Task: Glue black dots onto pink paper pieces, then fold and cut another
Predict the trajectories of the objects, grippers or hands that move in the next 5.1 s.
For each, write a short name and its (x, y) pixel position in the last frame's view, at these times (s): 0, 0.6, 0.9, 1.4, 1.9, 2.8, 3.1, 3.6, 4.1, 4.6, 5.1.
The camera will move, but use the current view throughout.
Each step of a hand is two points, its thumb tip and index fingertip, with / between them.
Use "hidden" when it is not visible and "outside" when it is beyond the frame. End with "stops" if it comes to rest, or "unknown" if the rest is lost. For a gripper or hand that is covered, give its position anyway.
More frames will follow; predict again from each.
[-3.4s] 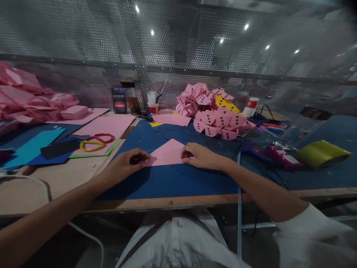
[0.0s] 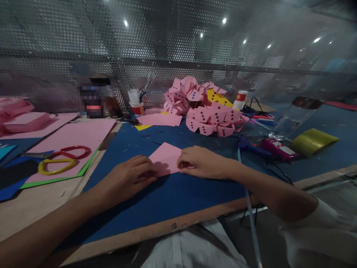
left hand: (155, 176)/(159, 173) (156, 176)/(159, 175) (156, 176)/(158, 176) (154, 173)/(154, 176) (154, 175)/(155, 177) (159, 172)/(148, 176) (159, 172)/(149, 174) (153, 174)/(166, 174) stops
right hand: (183, 169)/(181, 169) (181, 174)/(180, 172) (181, 173)/(179, 170) (179, 172)/(180, 170) (179, 172)/(180, 172) (180, 169)/(181, 168) (180, 169)/(181, 167) (181, 169)/(182, 167) (187, 168)/(188, 166) (192, 166)/(193, 164) (197, 165)/(198, 163)

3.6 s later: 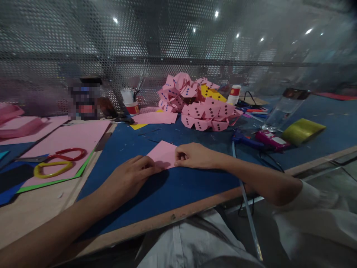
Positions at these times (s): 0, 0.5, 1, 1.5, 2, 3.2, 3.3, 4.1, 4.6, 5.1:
right hand: (177, 164)/(179, 163) (183, 163)/(184, 162) (189, 161)/(189, 159) (194, 160)/(194, 158) (203, 157)/(196, 158) (196, 160)/(194, 159) (194, 161)/(192, 160) (184, 164)/(182, 161) (194, 161)/(184, 160) (204, 156)/(190, 156)

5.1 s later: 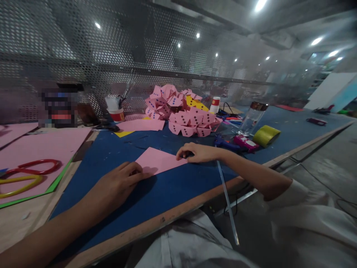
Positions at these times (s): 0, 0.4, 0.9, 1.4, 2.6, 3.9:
left hand: (139, 178)/(153, 175) (139, 177)/(153, 175) (151, 173)/(149, 175) (161, 170)/(155, 172) (146, 176)/(143, 178) (135, 179)/(132, 182)
right hand: (191, 160)/(178, 160) (196, 159)/(182, 160) (168, 166)/(165, 167) stops

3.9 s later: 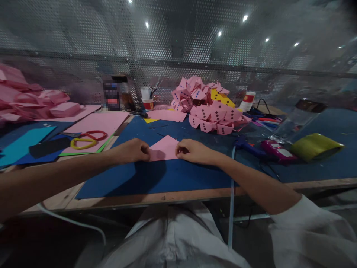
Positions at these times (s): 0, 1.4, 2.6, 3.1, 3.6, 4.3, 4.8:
left hand: (150, 159)/(148, 160) (141, 159)/(140, 160) (139, 160)/(137, 161) (137, 160)/(134, 161) (132, 160)/(130, 162) (129, 160)/(125, 163) (125, 161)/(122, 163)

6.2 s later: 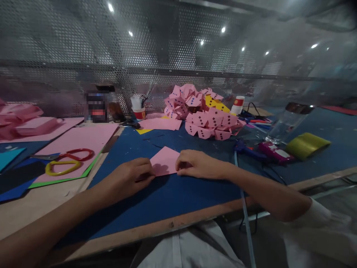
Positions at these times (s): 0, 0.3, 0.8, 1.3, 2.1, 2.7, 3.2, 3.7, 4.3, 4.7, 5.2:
left hand: (153, 174)/(153, 178) (153, 175)/(154, 179) (154, 177)/(155, 178) (158, 176)/(154, 176) (157, 181)/(168, 178) (160, 184)/(171, 175) (160, 183)/(172, 175) (161, 184)/(171, 175) (162, 183)/(173, 174) stops
right hand: (180, 173)/(179, 171) (178, 173)/(178, 173) (179, 173)/(179, 175) (181, 172)/(181, 170) (180, 172)/(181, 171) (187, 172)/(187, 171) (191, 172)/(191, 171) (194, 171)/(195, 169) (197, 170)/(200, 168) (201, 169)/(203, 167) (193, 168)/(192, 163)

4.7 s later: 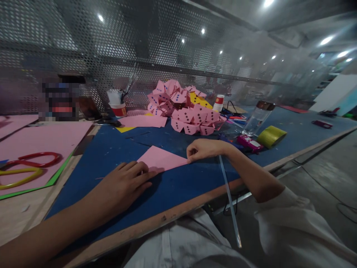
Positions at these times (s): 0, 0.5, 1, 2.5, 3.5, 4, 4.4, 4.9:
right hand: (189, 163)/(191, 162) (181, 163)/(180, 159) (165, 170)/(162, 168) (174, 168)/(172, 167) (180, 166)/(179, 165) (185, 165)/(184, 164) (190, 163)/(188, 162) (194, 162)/(192, 161)

